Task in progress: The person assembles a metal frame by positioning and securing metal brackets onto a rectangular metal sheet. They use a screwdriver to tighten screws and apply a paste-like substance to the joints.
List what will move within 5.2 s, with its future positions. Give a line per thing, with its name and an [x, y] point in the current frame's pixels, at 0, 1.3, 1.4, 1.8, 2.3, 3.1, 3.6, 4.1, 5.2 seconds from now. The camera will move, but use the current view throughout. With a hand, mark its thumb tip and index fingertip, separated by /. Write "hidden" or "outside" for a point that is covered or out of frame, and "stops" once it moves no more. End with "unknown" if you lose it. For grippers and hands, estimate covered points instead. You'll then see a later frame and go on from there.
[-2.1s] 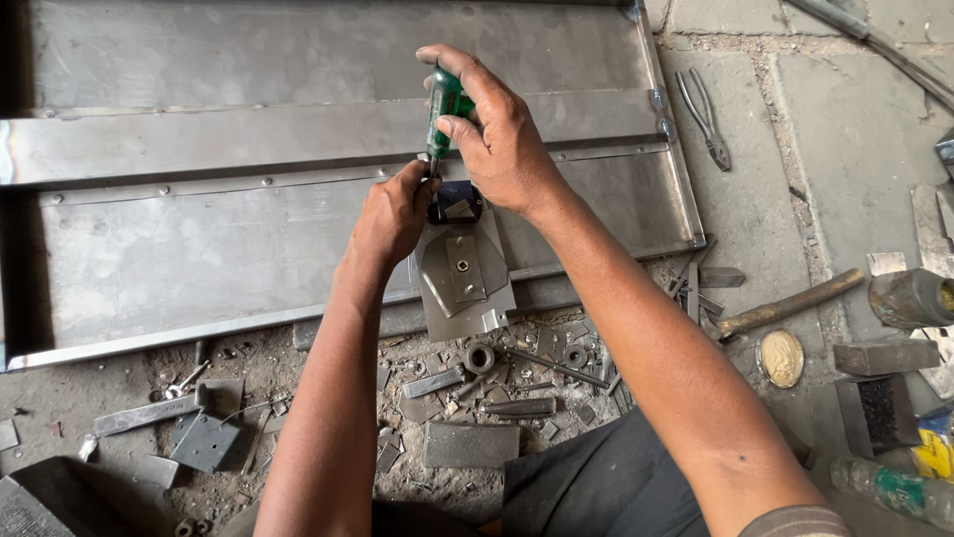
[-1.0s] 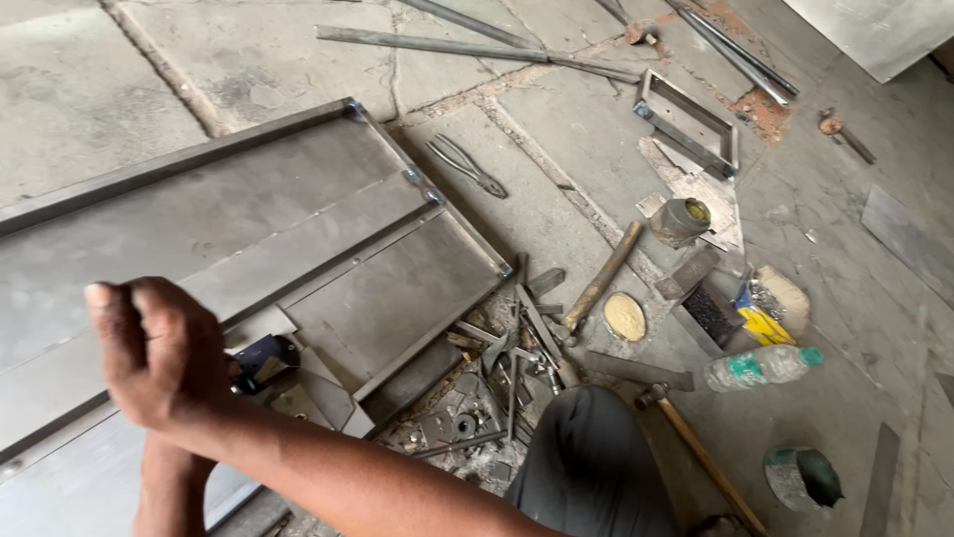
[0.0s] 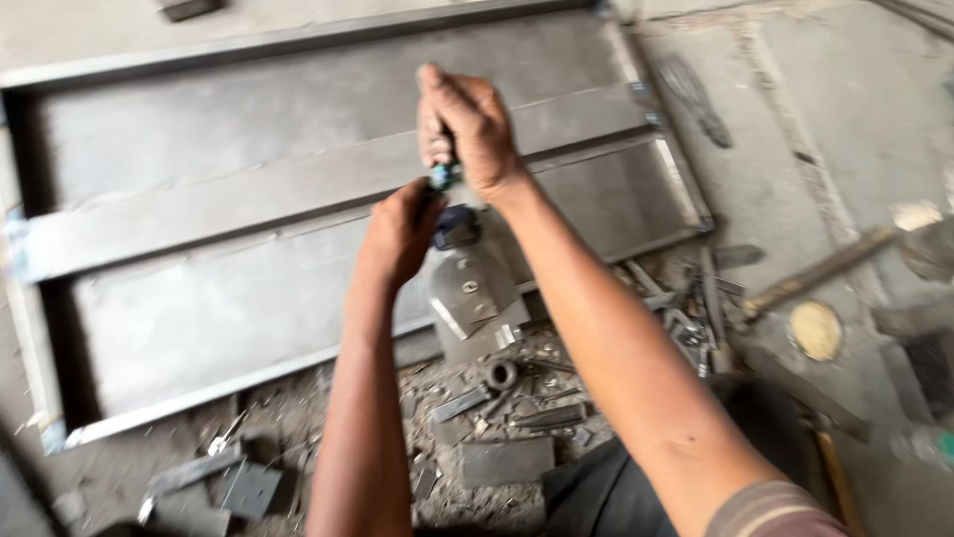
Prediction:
green-handled screwdriver: [443, 173] [404, 133] [406, 135] [413, 141] hidden hidden [429, 119] [542, 126] [507, 139]
small dark blue lock box: [455, 227] hidden hidden hidden hidden hidden hidden [457, 224] [480, 230]
metal latch mechanism plate: [470, 286] [444, 297] [444, 300] [444, 295] [447, 295] [439, 294] [444, 287] [466, 286] [474, 293]
left hand: [444, 199]/[433, 199] [403, 209]/[399, 221] [409, 211]/[404, 213] [409, 207]/[402, 215] [409, 213]/[397, 220] [406, 224]/[398, 227] [414, 220]/[399, 229] [414, 176]/[433, 189] [490, 208]/[480, 198]
right hand: [439, 72]/[447, 126] [376, 135]/[376, 107] [383, 124]/[380, 99] [378, 122]/[369, 103] [373, 128]/[362, 95] [379, 123]/[368, 97] [414, 128]/[411, 81] [533, 94]/[543, 47] [505, 127]/[487, 93]

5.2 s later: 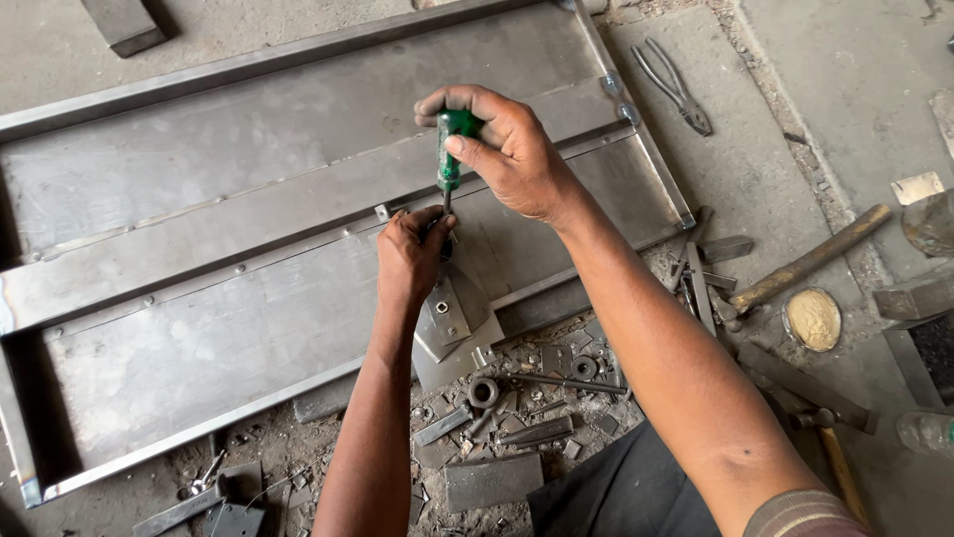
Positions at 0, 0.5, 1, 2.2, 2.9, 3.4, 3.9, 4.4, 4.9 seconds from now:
green-handled screwdriver: [450, 157] hidden hidden [435, 166] [442, 174] [447, 181] [641, 158] [705, 231] [734, 264]
small dark blue lock box: [444, 245] hidden hidden hidden [421, 246] [432, 239] [432, 237] [431, 237] [418, 241]
metal latch mechanism plate: [446, 309] [439, 323] [432, 326] [429, 325] [424, 320] [439, 309] [440, 320] [441, 320] [448, 306]
left hand: [451, 221]/[441, 212] [436, 233]/[429, 235] [430, 243]/[422, 241] [422, 244]/[415, 251] [437, 247]/[423, 236] [441, 247]/[434, 231] [436, 241]/[428, 237] [439, 239]/[428, 241] [436, 231]/[424, 219]
right hand: [447, 145]/[423, 113] [437, 99]/[426, 124] [403, 114]/[403, 166] [398, 169]/[401, 153] [420, 152]/[411, 129] [430, 152]/[443, 126] [652, 125]/[650, 80] [717, 232]/[713, 213] [644, 269]/[635, 246]

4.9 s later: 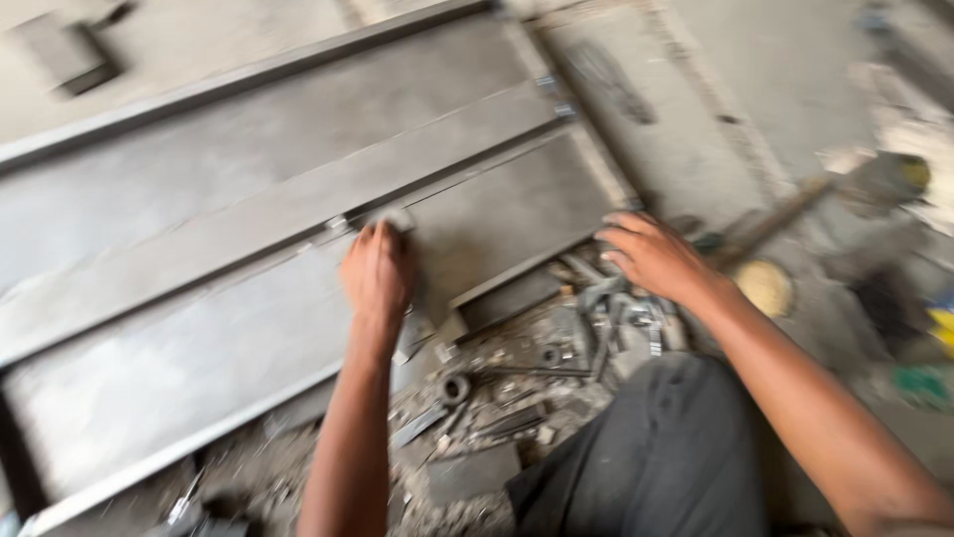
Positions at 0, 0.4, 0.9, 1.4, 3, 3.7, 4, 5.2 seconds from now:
small dark blue lock box: [381, 248] [377, 250] [406, 199] [685, 184] [676, 220] [685, 196] stops
metal latch mechanism plate: [417, 310] [401, 312] [401, 312] [401, 312] hidden [340, 226] [340, 270] [373, 275]
left hand: [402, 240]/[389, 229] [243, 216]/[265, 209] [239, 203]/[283, 213] [293, 227]/[297, 205] unknown
right hand: [610, 257]/[600, 235] [369, 247]/[397, 219] [388, 204]/[419, 184] [670, 183]/[710, 166] [717, 221]/[710, 210] [592, 218]/[588, 197] [512, 261]/[509, 241] [505, 286]/[518, 275]

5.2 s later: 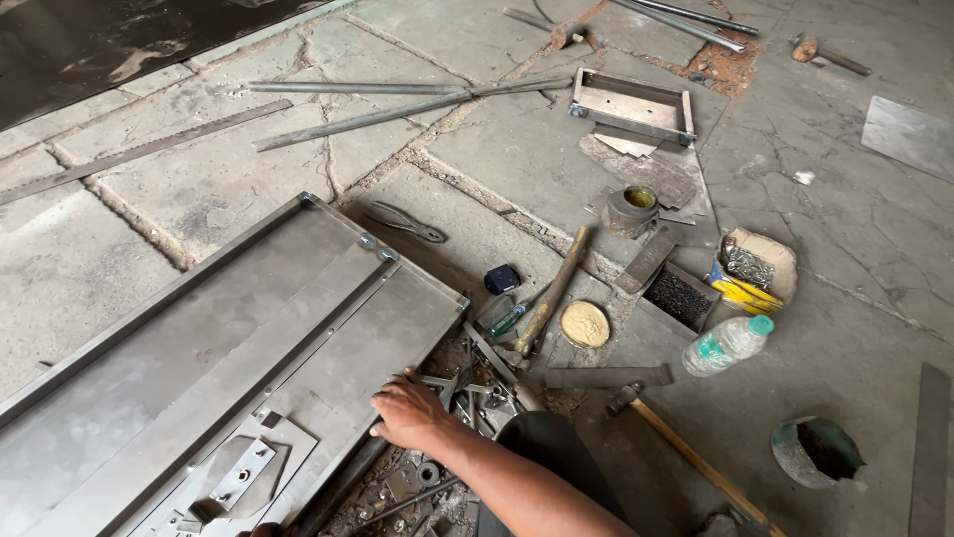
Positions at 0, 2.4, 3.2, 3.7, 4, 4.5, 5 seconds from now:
metal latch mechanism plate: [238, 477] [238, 477] [238, 477] [238, 477] [256, 453] [215, 466] [217, 468]
right hand: [375, 433]/[386, 416] [371, 448]/[368, 413] [364, 453]/[368, 419] [345, 459]/[344, 400] [334, 427]/[337, 376] [290, 414]/[298, 370] [274, 423]/[282, 376]

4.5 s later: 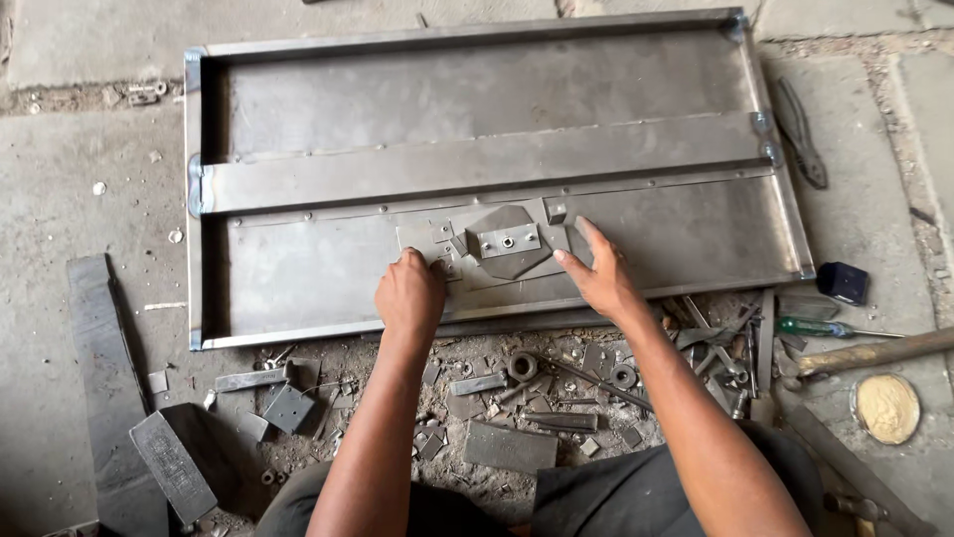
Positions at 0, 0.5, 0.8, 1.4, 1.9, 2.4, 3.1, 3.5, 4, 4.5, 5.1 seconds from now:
metal latch mechanism plate: [489, 245] [492, 249] [511, 193] [494, 243] [496, 242] [495, 264] [488, 263] [488, 262] [487, 261] [490, 260] [501, 240]
left hand: [439, 266]/[417, 273] [421, 274]/[421, 277] [422, 229]/[414, 226] [427, 264]/[420, 274] [427, 259]/[416, 254] [422, 282]/[407, 282] [406, 284]/[392, 285] [409, 282]/[394, 286] [405, 286]/[387, 291] [414, 284]/[396, 291] [437, 261]/[424, 276]
right hand: [559, 253]/[584, 218] [545, 250]/[572, 213] [595, 217]/[617, 167] [553, 254]/[575, 220] [550, 257]/[580, 218] [542, 282]/[574, 239] [545, 283]/[581, 248] [544, 283]/[580, 247] [544, 282]/[581, 245] [547, 281]/[584, 243] [555, 260]/[588, 224]

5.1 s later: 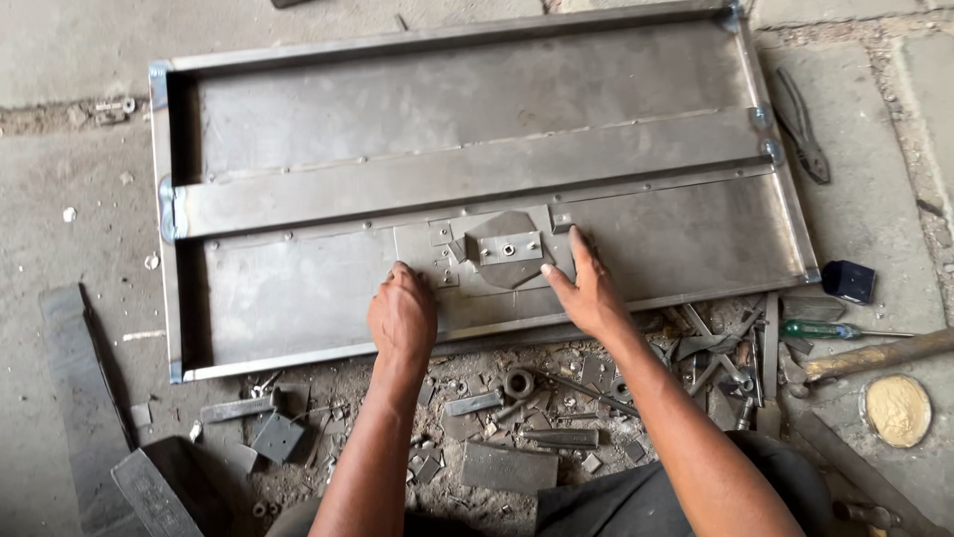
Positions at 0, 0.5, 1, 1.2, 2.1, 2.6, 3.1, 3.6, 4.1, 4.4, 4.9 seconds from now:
metal latch mechanism plate: [489, 251] [490, 247] [486, 246] [486, 244] [506, 247] [514, 255] [513, 259] [488, 254] [481, 253] stops
left hand: [423, 272]/[410, 288] [426, 271]/[411, 278] [421, 272]/[410, 283] [421, 269]/[410, 281] [392, 220]/[422, 236] [399, 224]/[427, 237] [403, 227]/[429, 240] [394, 234]/[398, 245] [419, 280]/[393, 286] stops
right hand: [547, 268]/[580, 228] [551, 255]/[578, 223] [549, 256]/[575, 223] [550, 256]/[574, 223] [609, 233]/[610, 223] [602, 244]/[599, 246] [599, 244]/[604, 257] [552, 247]/[551, 229] [552, 247]/[571, 221] [549, 241]/[568, 215] [551, 242]/[572, 213]

